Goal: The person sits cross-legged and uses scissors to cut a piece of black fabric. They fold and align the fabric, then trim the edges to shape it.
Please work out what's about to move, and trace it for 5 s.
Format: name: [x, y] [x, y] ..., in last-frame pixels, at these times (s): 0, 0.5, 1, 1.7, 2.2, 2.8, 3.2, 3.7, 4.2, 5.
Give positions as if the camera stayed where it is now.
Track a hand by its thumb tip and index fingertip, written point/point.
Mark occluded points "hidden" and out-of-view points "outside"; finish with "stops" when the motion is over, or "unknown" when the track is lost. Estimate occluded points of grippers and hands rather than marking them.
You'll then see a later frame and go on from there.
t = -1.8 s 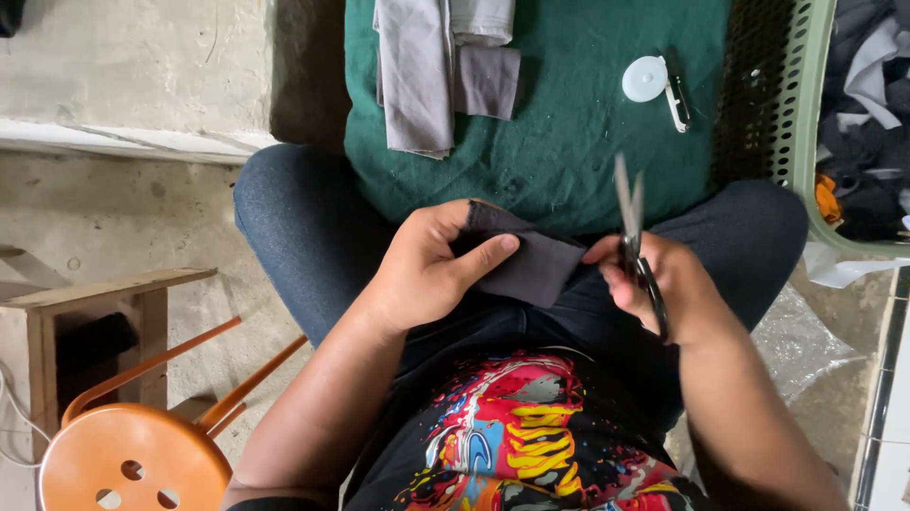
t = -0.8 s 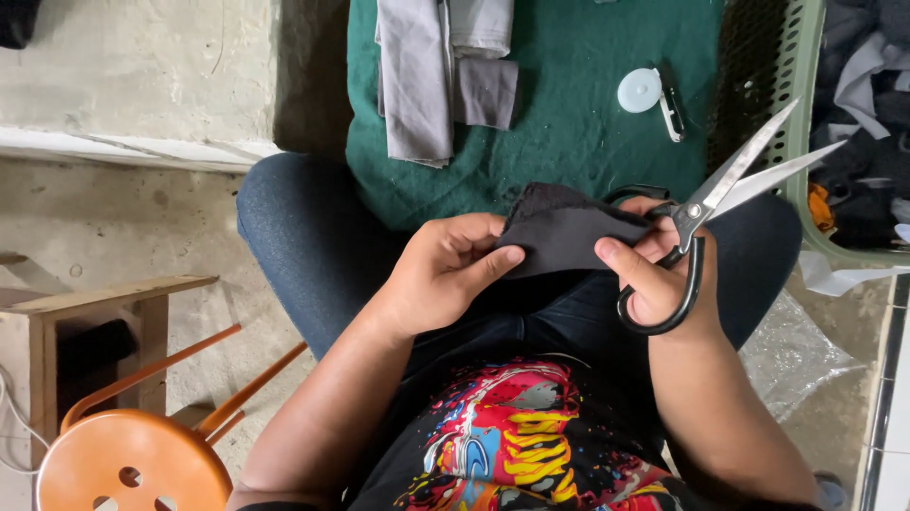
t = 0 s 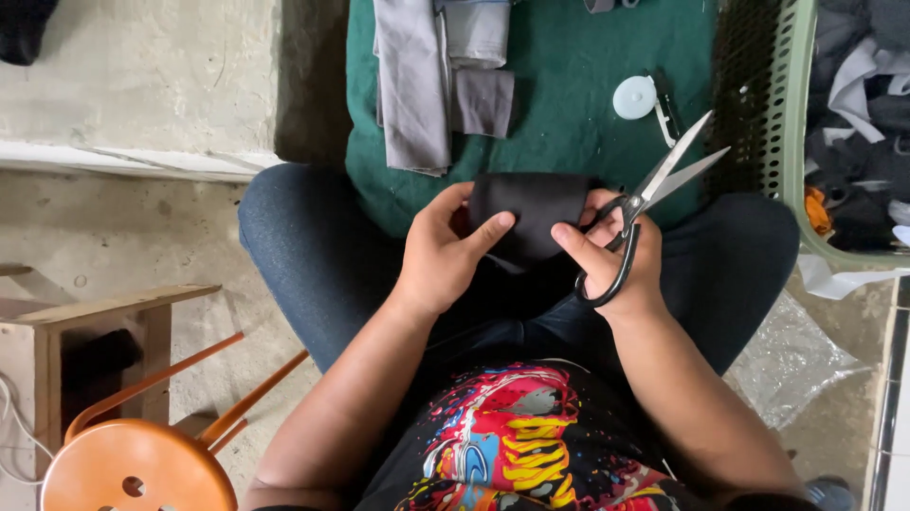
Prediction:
black fabric piece: [530, 216] [522, 213] [480, 190] [518, 216] [527, 236] [543, 234] [549, 230] [522, 229] [525, 247] [538, 269]
black-handled scissors: [628, 212] [610, 189] [605, 148] [616, 149] stops
left hand: [515, 215]/[499, 195] [491, 200]/[460, 209] [477, 212]/[458, 224] [502, 262]/[535, 200] [461, 231]/[453, 237] [423, 209]/[392, 228] [453, 218]/[455, 227] [511, 252]/[511, 208] [521, 269]/[529, 219] [497, 251]/[496, 220]
right hand: [556, 227]/[580, 204] [557, 200]/[575, 191] [599, 191]/[630, 180] [547, 251]/[552, 228] [616, 233]/[608, 220] [695, 171]/[693, 187] [650, 176]/[654, 181] [528, 261]/[536, 245] [542, 265]/[545, 249] [572, 268]/[577, 246]

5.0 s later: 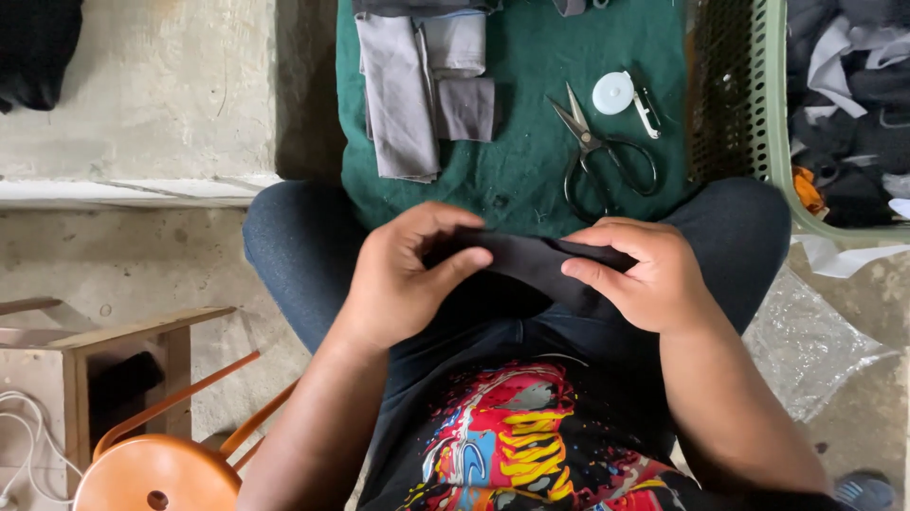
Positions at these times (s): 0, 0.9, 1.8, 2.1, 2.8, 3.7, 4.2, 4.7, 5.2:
black fabric piece: [526, 264] [538, 266] [530, 244] [531, 257] [546, 260] [475, 250] [476, 279] [450, 243] [508, 243]
left hand: [484, 249]/[481, 220] [532, 299]/[533, 251] [501, 236]/[486, 235] [515, 250]/[518, 249] [530, 270]/[525, 261] [398, 217]/[409, 222] [429, 270]/[441, 284] [356, 211]/[371, 216] [439, 241]/[428, 202]
right hand: [561, 262]/[563, 241] [537, 297]/[554, 213] [577, 246]/[573, 239] [545, 247]/[539, 241] [530, 252]/[540, 241] [560, 247]/[563, 244] [497, 292]/[519, 163] [553, 234]/[557, 215] [600, 233]/[601, 227]

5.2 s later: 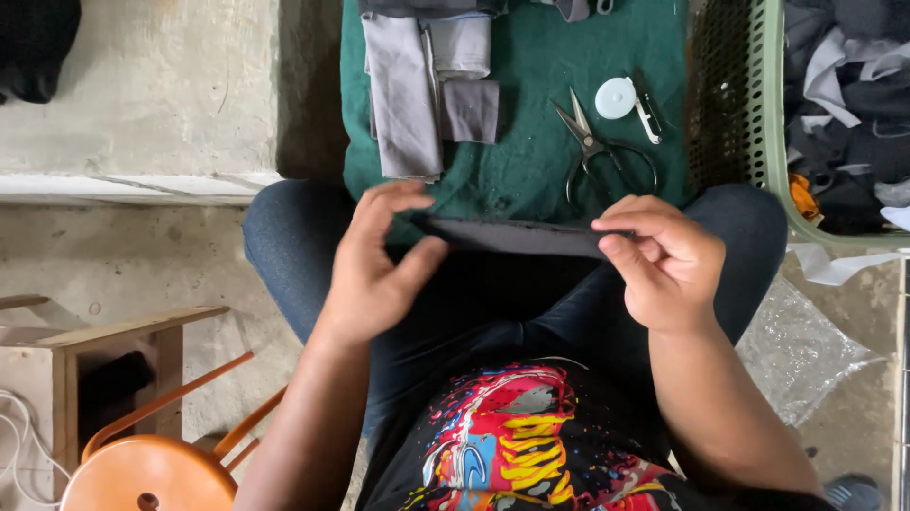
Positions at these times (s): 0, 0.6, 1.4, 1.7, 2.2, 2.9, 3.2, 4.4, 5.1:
black fabric piece: [509, 241] [575, 287] [578, 265] [559, 238] [520, 280] [507, 288] [497, 279] [531, 269] [520, 245]
left hand: [440, 239]/[430, 200] [568, 286]/[563, 273] [506, 268]/[507, 264] [484, 256]/[487, 255] [495, 287]/[502, 282] [473, 283]/[480, 269] [499, 283]/[504, 266] [490, 281]/[497, 267] [472, 253]/[477, 235]
right hand: [600, 232]/[601, 226] [576, 272]/[587, 260] [653, 205]/[658, 203] [649, 212]/[654, 220] [518, 297]/[534, 241] [530, 278]/[535, 275] [507, 280]/[513, 280] [589, 224]/[584, 215] [592, 217]/[590, 207]

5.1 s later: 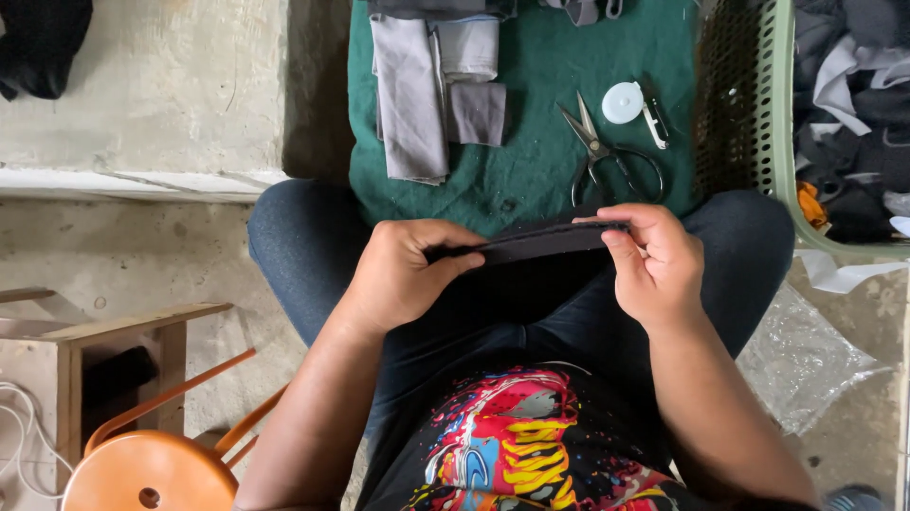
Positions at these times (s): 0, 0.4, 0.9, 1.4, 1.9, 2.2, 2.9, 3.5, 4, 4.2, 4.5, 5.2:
black fabric piece: [529, 248] [533, 256] [525, 279] [518, 271] [504, 247] [508, 253] [520, 242] [534, 235] [528, 233] [527, 235] [525, 238] [525, 249]
left hand: [480, 256]/[486, 238] [479, 256]/[480, 237] [545, 295]/[543, 274] [496, 265]/[487, 270] [440, 215]/[439, 234] [434, 216]/[432, 235] [451, 203]/[457, 217] [460, 204]/[466, 212] [459, 224]/[464, 237] [460, 222]/[465, 231] [462, 223]/[467, 234] [461, 228]/[464, 241]
right hand: [602, 223]/[599, 212] [625, 223]/[616, 218] [542, 270]/[534, 265] [540, 296]/[562, 279] [567, 284]/[588, 212] [603, 227]/[605, 222] [605, 209]/[597, 210] [630, 195]/[620, 209] [592, 197]/[607, 194] [594, 197]/[607, 186] [580, 208]/[597, 189] [637, 183]/[633, 186]

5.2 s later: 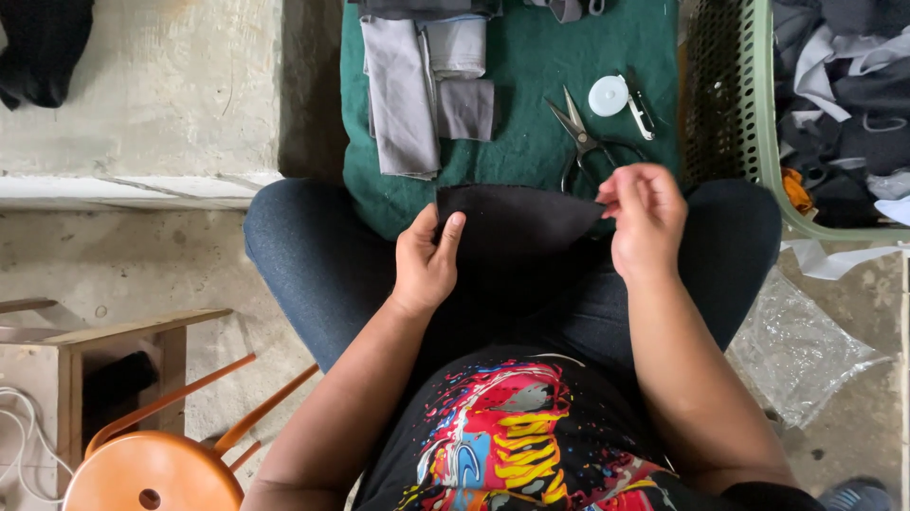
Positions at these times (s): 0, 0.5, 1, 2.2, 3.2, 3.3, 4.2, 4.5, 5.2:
black fabric piece: [516, 238] [548, 238] [543, 244] [508, 262] [496, 237] [506, 226] [498, 125] [512, 133] [512, 133]
left hand: [453, 219]/[456, 232] [519, 261]/[508, 261] [500, 275]/[489, 259] [501, 295]/[506, 291] [512, 251]/[516, 199] [514, 235]/[510, 217] [513, 193]/[514, 152] [514, 204]/[505, 148] [473, 147]/[441, 89]
right hand: [623, 170]/[620, 174] [514, 273]/[515, 202] [586, 208]/[585, 199] [501, 310]/[495, 268] [581, 241]/[583, 244] [603, 204]/[605, 210] [547, 146]/[553, 113] [486, 200]/[509, 138] [488, 206]/[516, 140]

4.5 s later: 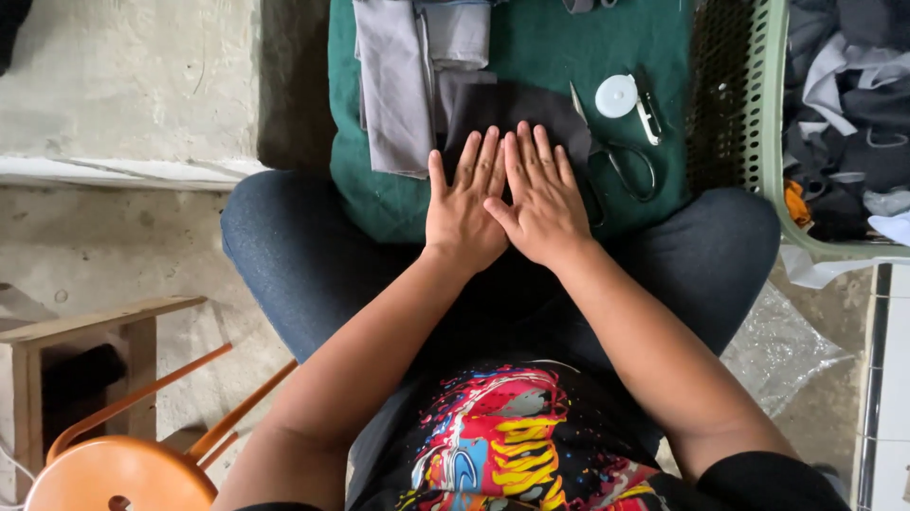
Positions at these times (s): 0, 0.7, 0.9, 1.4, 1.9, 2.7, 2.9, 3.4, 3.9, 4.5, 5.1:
black fabric piece: [515, 142] [515, 142] [515, 142] [515, 142] [515, 142] [515, 142] [515, 142] [551, 162] [572, 164] [564, 149] [628, 229]
black-handled scissors: [597, 146] [597, 146] [597, 146] [597, 146] [597, 146] [606, 159] [662, 158] [665, 163] [668, 159] [589, 195] [623, 214]
left hand: [511, 207]/[504, 147] [470, 146]/[439, 81] [526, 211]/[514, 148] [483, 187]/[457, 129] [454, 165]/[442, 137] [450, 153]/[436, 130] [455, 157]/[440, 130] [535, 243]/[545, 229] [536, 218]/[542, 209] [552, 214]/[549, 196] [537, 239]/[541, 233]
right hand: [482, 203]/[508, 137] [484, 209]/[516, 139] [495, 213]/[515, 144] [504, 215]/[535, 150] [597, 182]/[613, 148] [602, 206]/[625, 143] [628, 185]/[668, 152] [620, 164]/[644, 145] [618, 168]/[644, 137] [547, 214]/[568, 164] [562, 224]/[579, 162]

